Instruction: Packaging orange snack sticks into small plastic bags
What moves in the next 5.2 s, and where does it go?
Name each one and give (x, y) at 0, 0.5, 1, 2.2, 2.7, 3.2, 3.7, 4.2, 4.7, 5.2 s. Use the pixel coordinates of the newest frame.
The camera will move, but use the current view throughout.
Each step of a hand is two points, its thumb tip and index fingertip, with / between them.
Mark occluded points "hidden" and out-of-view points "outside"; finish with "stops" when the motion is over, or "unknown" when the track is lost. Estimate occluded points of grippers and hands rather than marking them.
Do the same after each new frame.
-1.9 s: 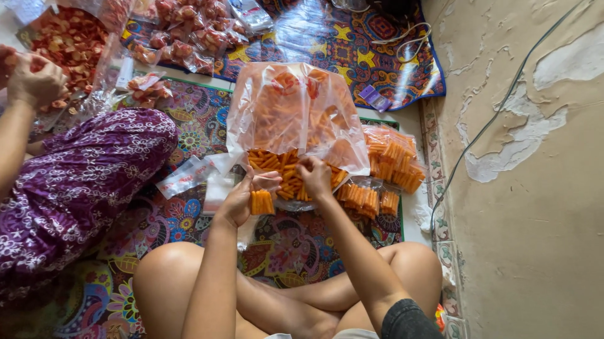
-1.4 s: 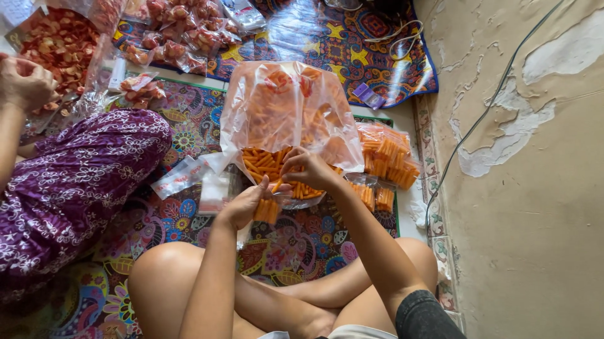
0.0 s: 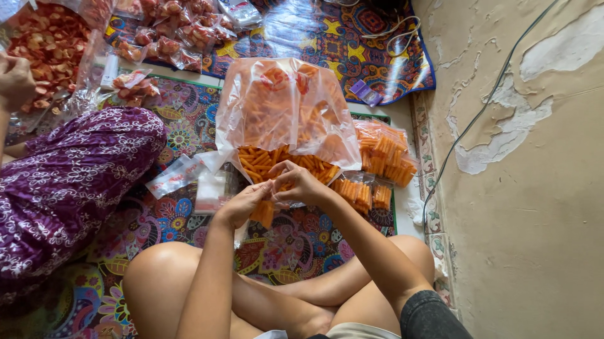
small clear plastic bag of orange sticks: (263, 209) (262, 208) (261, 195) (266, 193) (266, 193) (268, 192) (277, 191) (285, 198) (392, 190) (379, 191)
orange snack stick: hidden hidden hidden (278, 156) (265, 180) hidden hidden hidden hidden hidden
left hand: (273, 181)/(284, 185) (268, 177)/(277, 177) (275, 192)/(275, 169) (250, 163)/(278, 165) (253, 165)/(282, 175) (254, 165)/(281, 173) (283, 191)/(288, 178) (287, 185)/(288, 185) (256, 185)/(260, 178) (229, 203)/(226, 196)
right hand: (274, 199)/(274, 194) (274, 206)/(269, 200) (281, 166)/(280, 165) (283, 149)/(285, 143) (269, 168)/(270, 162) (261, 178)/(263, 179) (278, 172)/(280, 168) (285, 199)/(288, 194) (402, 183)/(398, 182) (381, 188)/(392, 175)

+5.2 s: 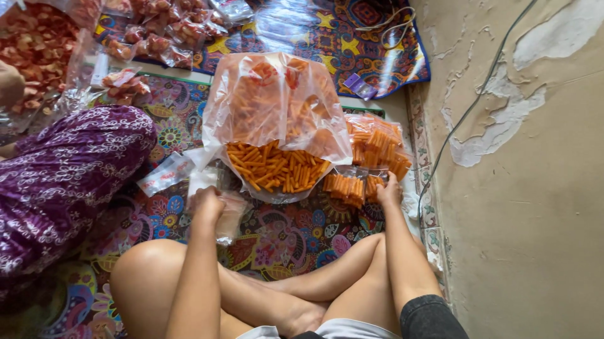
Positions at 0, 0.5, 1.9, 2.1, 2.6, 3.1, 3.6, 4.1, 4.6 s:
small clear plastic bag of orange sticks: hidden hidden (267, 179) (264, 182) (262, 193) (259, 207) (254, 208) (237, 207) (234, 200)
left hand: (222, 201)/(219, 194) (216, 198)/(219, 199) (270, 186)/(270, 183) (264, 187)/(267, 187) (263, 198)/(260, 204) (268, 188)/(277, 203) (263, 186)/(277, 191) (249, 181)/(264, 187) (238, 174)/(253, 180)
right hand: (377, 184)/(388, 170) (385, 184)/(397, 175) (264, 192)/(262, 189) (263, 191)/(264, 189) (268, 197)/(265, 194) (268, 216)/(270, 210) (262, 192)/(260, 190) (258, 161)/(260, 153) (258, 161)/(263, 157)

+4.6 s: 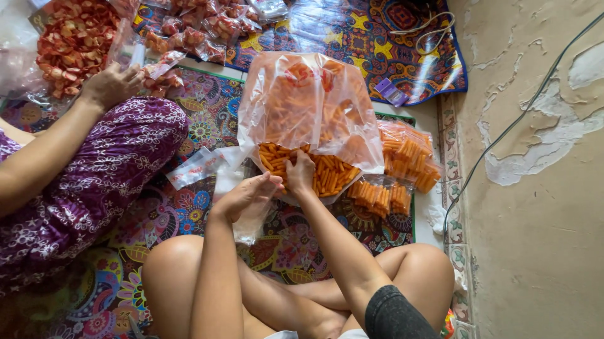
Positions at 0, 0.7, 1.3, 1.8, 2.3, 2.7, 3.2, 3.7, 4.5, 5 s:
small clear plastic bag of orange sticks: (263, 198) (281, 199) (287, 206) (287, 211) (279, 211) (274, 212) (278, 205) (281, 207) (285, 205) (286, 208)
small bunch of orange snack sticks: hidden (302, 168) (292, 202) (283, 216) (275, 217) (272, 216) (276, 210) (279, 212) hidden hidden
small bunch of orange snack sticks: hidden hidden hidden hidden hidden hidden (296, 171) (281, 191) hidden hidden
left hand: (270, 173)/(283, 179) (282, 170)/(302, 186) (295, 185)/(307, 198) (295, 183)/(308, 199) (292, 186)/(302, 200) (284, 182)/(298, 196) (279, 173)/(301, 186) (285, 177)/(301, 187) (284, 173)/(305, 189) (285, 169)/(304, 192)
right hand: (285, 160)/(290, 156) (310, 166)/(312, 159) (310, 181)/(305, 187) (304, 183)/(296, 204) (314, 169)/(313, 167) (287, 168)/(283, 163) (304, 168)/(301, 159) (290, 188)/(288, 183) (299, 175)/(303, 196) (293, 180)/(287, 202)

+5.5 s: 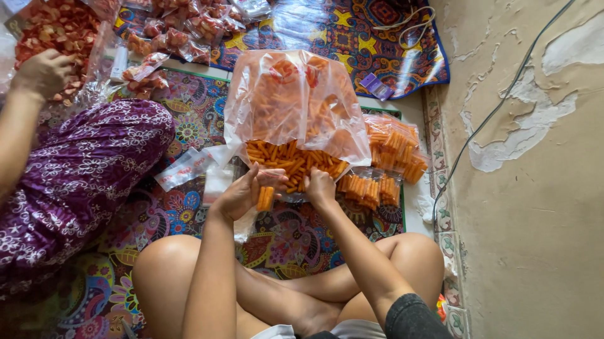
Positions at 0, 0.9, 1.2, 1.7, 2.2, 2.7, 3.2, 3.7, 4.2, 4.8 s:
small clear plastic bag of orange sticks: (267, 195) (273, 202) (277, 204) (274, 200) (263, 190) (269, 196) (274, 200) (272, 197) (262, 191) (266, 194)
orange snack stick: hidden (282, 179) (274, 192) hidden hidden hidden hidden hidden hidden hidden
small bunch of orange snack sticks: hidden hidden hidden hidden hidden (287, 163) (273, 181) hidden hidden hidden
left hand: (258, 161)/(285, 172) (274, 170)/(296, 186) (273, 168)/(291, 180) (269, 165)/(289, 185) (249, 157)/(279, 165) (266, 159)/(291, 176) (273, 165)/(292, 181) (270, 160)/(287, 182) (250, 156)/(282, 166) (260, 158)/(287, 173)
right hand: (303, 179)/(309, 179) (287, 173)/(287, 165) (277, 186)/(277, 178) (286, 159)/(276, 177) (289, 165)/(288, 157) (293, 158)/(292, 153) (279, 172)/(280, 166) (285, 162)/(277, 175) (298, 170)/(299, 166) (311, 157)/(311, 150)

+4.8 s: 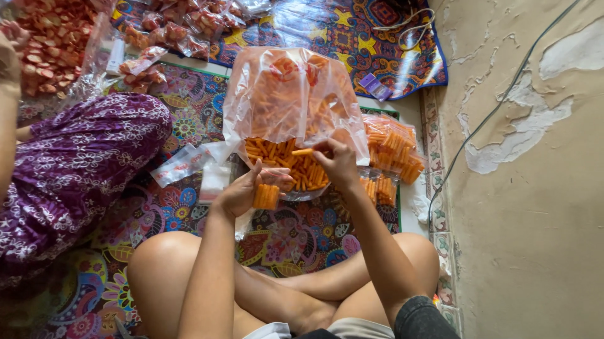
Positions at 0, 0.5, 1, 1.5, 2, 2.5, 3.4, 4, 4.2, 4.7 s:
small clear plastic bag of orange sticks: (267, 194) (273, 203) (274, 199) (267, 192) (269, 192) (274, 199) (273, 195) (287, 189) stops
orange snack stick: (302, 152) (286, 192) hidden hidden hidden hidden hidden hidden hidden hidden
left hand: (261, 157)/(288, 173) (279, 170)/(298, 188) (276, 162)/(290, 186) (261, 156)/(290, 169) (258, 155)/(290, 168) (273, 166)/(295, 181) (270, 161)/(291, 174) (286, 193)/(293, 171) (285, 190)/(292, 173) (292, 192)/(296, 170)
right hand: (312, 157)/(312, 151) (294, 181)/(292, 178) (281, 182)/(283, 180) (306, 166)/(309, 168) (321, 180)/(323, 171) (298, 169)/(297, 161) (276, 192)/(277, 185) (293, 179)/(291, 178) (293, 179)/(293, 179) (292, 169)/(295, 166)

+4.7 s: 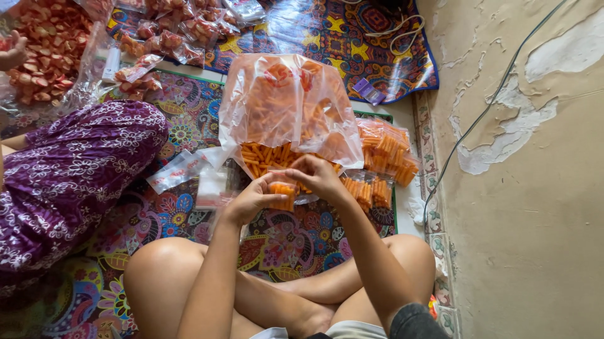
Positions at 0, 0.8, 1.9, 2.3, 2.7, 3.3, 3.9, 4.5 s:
small clear plastic bag of orange sticks: (282, 193) (287, 203) (386, 189) (388, 193) (390, 194) (389, 195) (393, 201) (393, 201)
small empty clear plastic bag: hidden hidden hidden hidden hidden (240, 202) (290, 222) (295, 198)
left hand: (288, 198)/(292, 176) (286, 180)/(291, 182) (241, 204)/(237, 197) (235, 201)/(234, 196) (232, 203)/(232, 201) (244, 206)/(240, 206) (287, 222)/(292, 219) (299, 215)/(299, 210)
right hand: (287, 175)/(290, 171) (297, 182)/(294, 187) (388, 179)/(396, 175) (393, 184)/(399, 179) (395, 187)/(400, 182) (393, 185)/(396, 180) (297, 219)/(293, 220) (300, 211)/(298, 210)

